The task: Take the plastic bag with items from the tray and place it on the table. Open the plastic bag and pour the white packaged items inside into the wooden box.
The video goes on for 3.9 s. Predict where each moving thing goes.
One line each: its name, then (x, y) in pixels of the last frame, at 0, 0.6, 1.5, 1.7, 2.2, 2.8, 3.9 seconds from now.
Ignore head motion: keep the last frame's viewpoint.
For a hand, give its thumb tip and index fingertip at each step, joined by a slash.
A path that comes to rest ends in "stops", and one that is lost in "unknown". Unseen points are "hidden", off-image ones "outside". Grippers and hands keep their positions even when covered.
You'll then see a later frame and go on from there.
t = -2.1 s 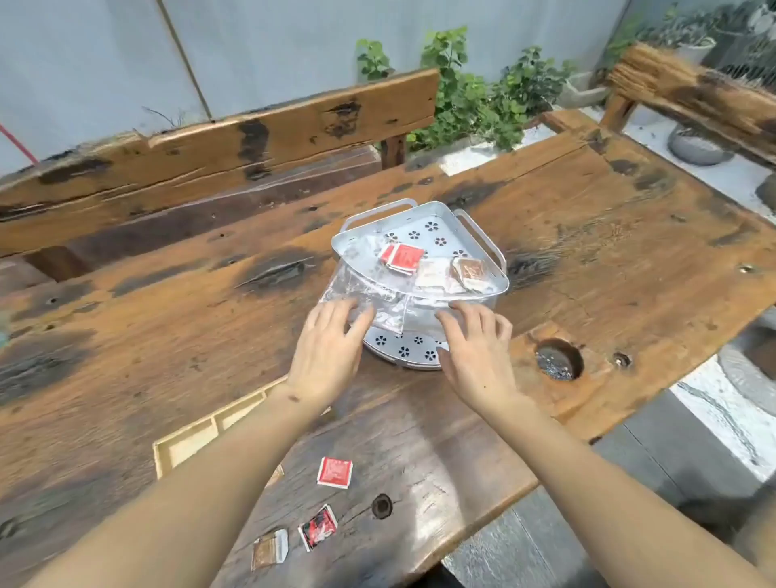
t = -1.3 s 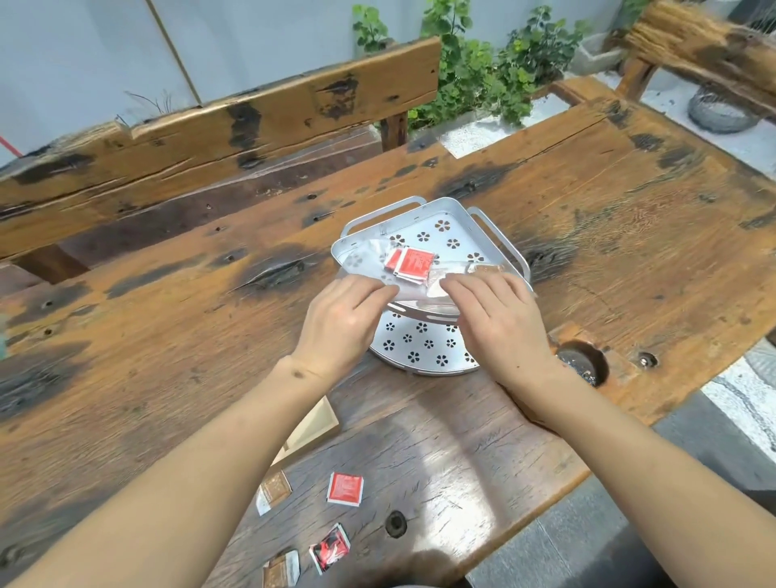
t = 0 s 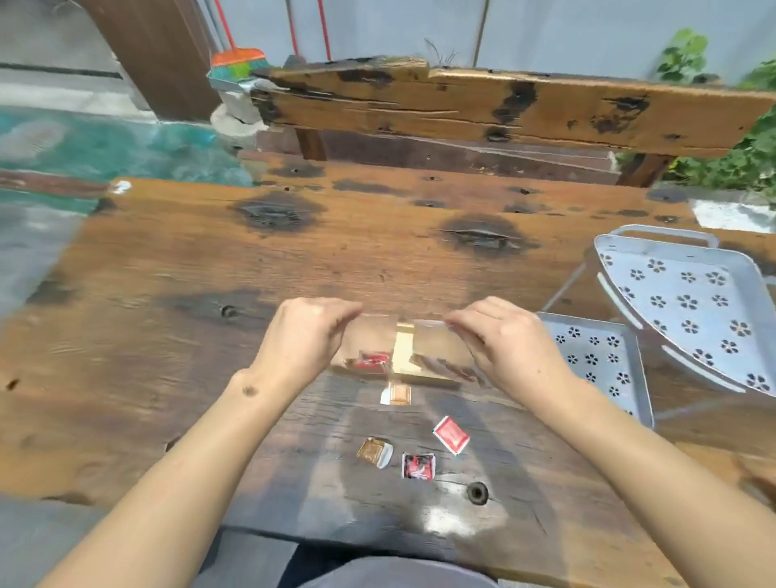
clear plastic zip bag: (446, 352) (234, 336) (278, 386) (307, 410) (315, 397) (321, 387) (319, 415)
clear plastic zip bag: (367, 346) (197, 351) (210, 403) stops
bunch of white and brown packets: (443, 367) (235, 342) hidden hidden hidden hidden hidden
bunch of red packets: (370, 360) (287, 364) (210, 368) stops
left hand: (344, 318)/(357, 312) (167, 349)/(178, 343) (269, 371)/(266, 362) (300, 389)/(299, 390) (315, 389)/(326, 381) (309, 390)/(325, 392) (313, 403)/(319, 414)
right hand: (445, 318)/(449, 319) (252, 329)/(257, 334) (273, 356)/(270, 357) (301, 381)/(299, 385) (321, 381)/(308, 384) (321, 390)/(311, 388) (325, 401)/(320, 402)

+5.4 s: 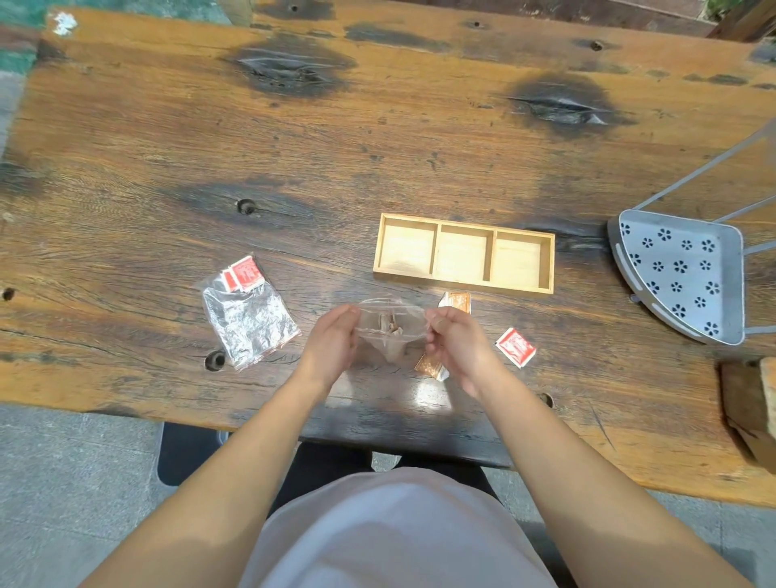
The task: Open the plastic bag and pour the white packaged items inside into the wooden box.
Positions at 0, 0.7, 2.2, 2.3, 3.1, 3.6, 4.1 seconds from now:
clear plastic zip bag: (392, 330) (438, 308) (440, 268) (438, 273) (407, 276) (408, 284) (401, 293)
bunch of white and brown packets: (390, 325) (418, 306) (430, 312) (425, 317) (405, 298) (407, 275) (408, 270)
left hand: (356, 313)/(352, 328) (415, 283)/(409, 317) (414, 316)/(411, 299) (410, 318)/(407, 302) (380, 308)/(383, 305) (380, 313)/(384, 299) (381, 305)/(382, 304)
right hand: (429, 316)/(423, 321) (418, 284)/(395, 299) (457, 316)/(451, 301) (450, 321)/(443, 307) (430, 307)/(420, 308) (437, 301)/(426, 300) (427, 300)/(423, 303)

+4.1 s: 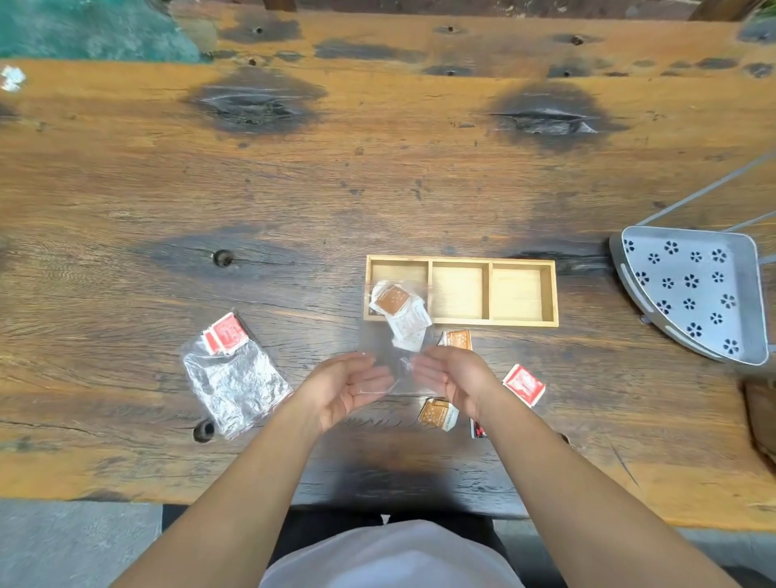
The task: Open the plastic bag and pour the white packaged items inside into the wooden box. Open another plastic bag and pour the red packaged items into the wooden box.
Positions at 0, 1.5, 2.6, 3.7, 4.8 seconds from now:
clear plastic zip bag: (395, 346) (403, 333) (328, 354) (137, 400) (165, 436)
clear plastic zip bag: (234, 378) (234, 378) (234, 378) (234, 378) (266, 368)
bunch of white and brown packets: (401, 313) (395, 290) stops
bunch of red packets: (223, 335) (223, 335) (223, 335) (223, 335) (252, 332)
left hand: (375, 364)/(376, 358) (364, 323)/(382, 316) (287, 383)/(274, 353) (120, 444)/(106, 437) (243, 405)/(248, 401)
right hand: (425, 352)/(420, 353) (436, 332)/(427, 324) (358, 362)/(361, 340) (192, 390)/(191, 383) (277, 370)/(281, 368)

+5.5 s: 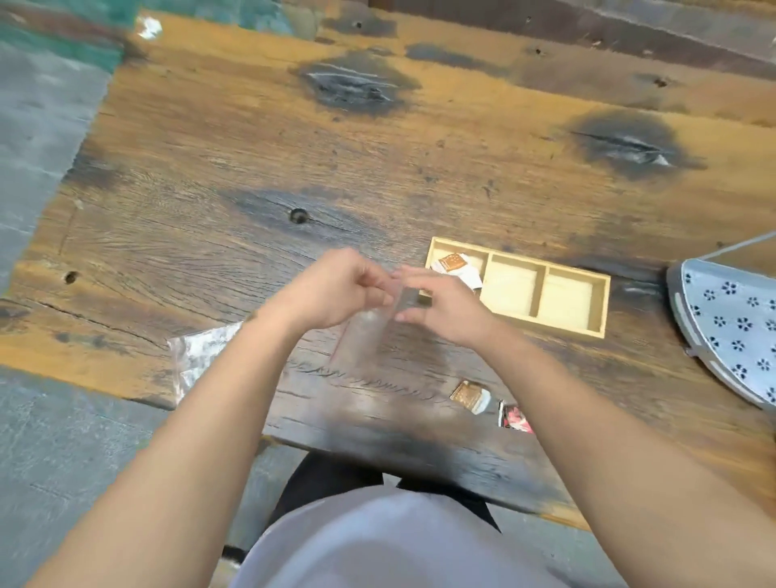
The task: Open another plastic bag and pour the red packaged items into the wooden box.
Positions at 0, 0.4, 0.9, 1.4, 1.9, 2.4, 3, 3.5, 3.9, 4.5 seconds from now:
clear plastic zip bag: (367, 330) (436, 281) (497, 307) (499, 336) (453, 343) (455, 340) (456, 345) (445, 351) stops
bunch of red packets: (379, 312) (428, 333) (471, 351) (458, 362) hidden hidden hidden hidden hidden hidden
left hand: (388, 301)/(396, 299) (371, 274)/(402, 288) (489, 363)/(493, 348) (464, 368)/(460, 347) (468, 312)/(460, 318) (467, 333)/(468, 334) (461, 334)/(475, 339) (458, 335)/(460, 345) (457, 342)/(465, 350) (455, 341)/(462, 352)
right hand: (395, 319)/(389, 294) (452, 286)/(453, 292) (522, 313)/(519, 313) (545, 332)/(540, 323) (465, 328)/(462, 332) (466, 337)/(466, 344) (475, 336)/(462, 337) (457, 348)/(450, 352) (459, 352)/(449, 355) (456, 354)/(448, 356)

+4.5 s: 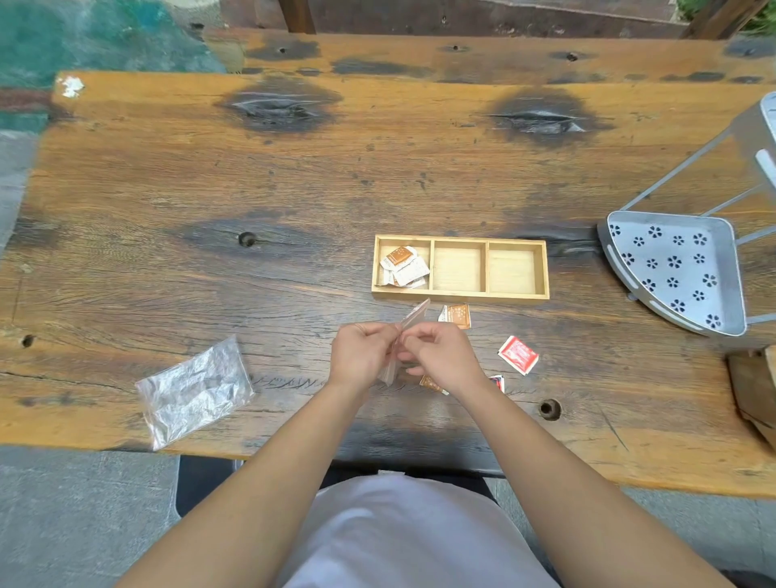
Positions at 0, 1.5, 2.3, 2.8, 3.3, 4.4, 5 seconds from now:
clear plastic zip bag: (400, 343) (409, 361) (407, 357) (410, 354) (411, 346) (446, 309) (476, 313)
bunch of red packets: hidden hidden hidden hidden (408, 339) (422, 350) (455, 345)
left hand: (401, 326)/(409, 335) (412, 332)/(413, 343) (412, 351)/(425, 346) (403, 341)/(410, 357) (387, 329)/(399, 331) (412, 314)/(415, 316) (444, 330)/(443, 322)
right hand: (405, 338)/(396, 342) (409, 348)/(412, 358) (408, 350)/(404, 349) (414, 340)/(408, 346) (440, 329)/(434, 329) (449, 326)/(443, 327) (473, 331)/(470, 320)

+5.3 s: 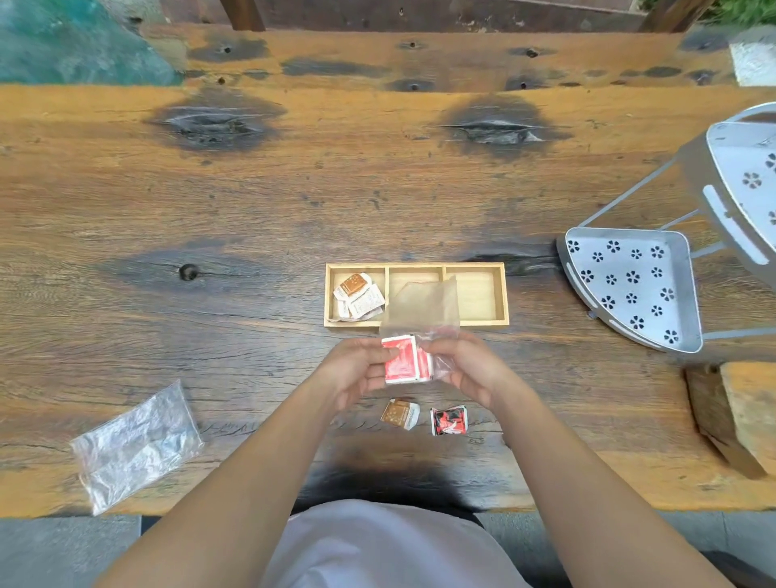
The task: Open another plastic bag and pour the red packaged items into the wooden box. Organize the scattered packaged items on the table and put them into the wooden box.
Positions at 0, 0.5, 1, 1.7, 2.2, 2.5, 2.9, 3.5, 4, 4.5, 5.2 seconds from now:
clear plastic zip bag: (420, 330) (426, 318) (424, 325) (428, 319) (426, 342) (429, 341) (426, 368) (331, 401) (176, 402) (191, 394) (223, 387)
bunch of red packets: (406, 359) (410, 356) (407, 326) (412, 298) stops
left hand: (401, 357)/(403, 351) (406, 343)/(406, 344) (399, 354)/(401, 353) (397, 319)/(401, 321) (395, 356)/(396, 354) (396, 346)/(396, 342) (392, 379)/(395, 374) (314, 447)/(312, 421) (179, 461)/(169, 431) (206, 434)/(204, 428) (408, 413)/(390, 402)
right hand: (419, 353)/(417, 342) (427, 343)/(426, 344) (428, 349)/(420, 342) (441, 318)/(435, 318) (440, 350)/(434, 346) (443, 346)/(437, 341) (440, 378)/(434, 368) (354, 426)/(348, 396) (212, 418)/(198, 400) (250, 412)/(259, 408) (414, 411)/(424, 400)

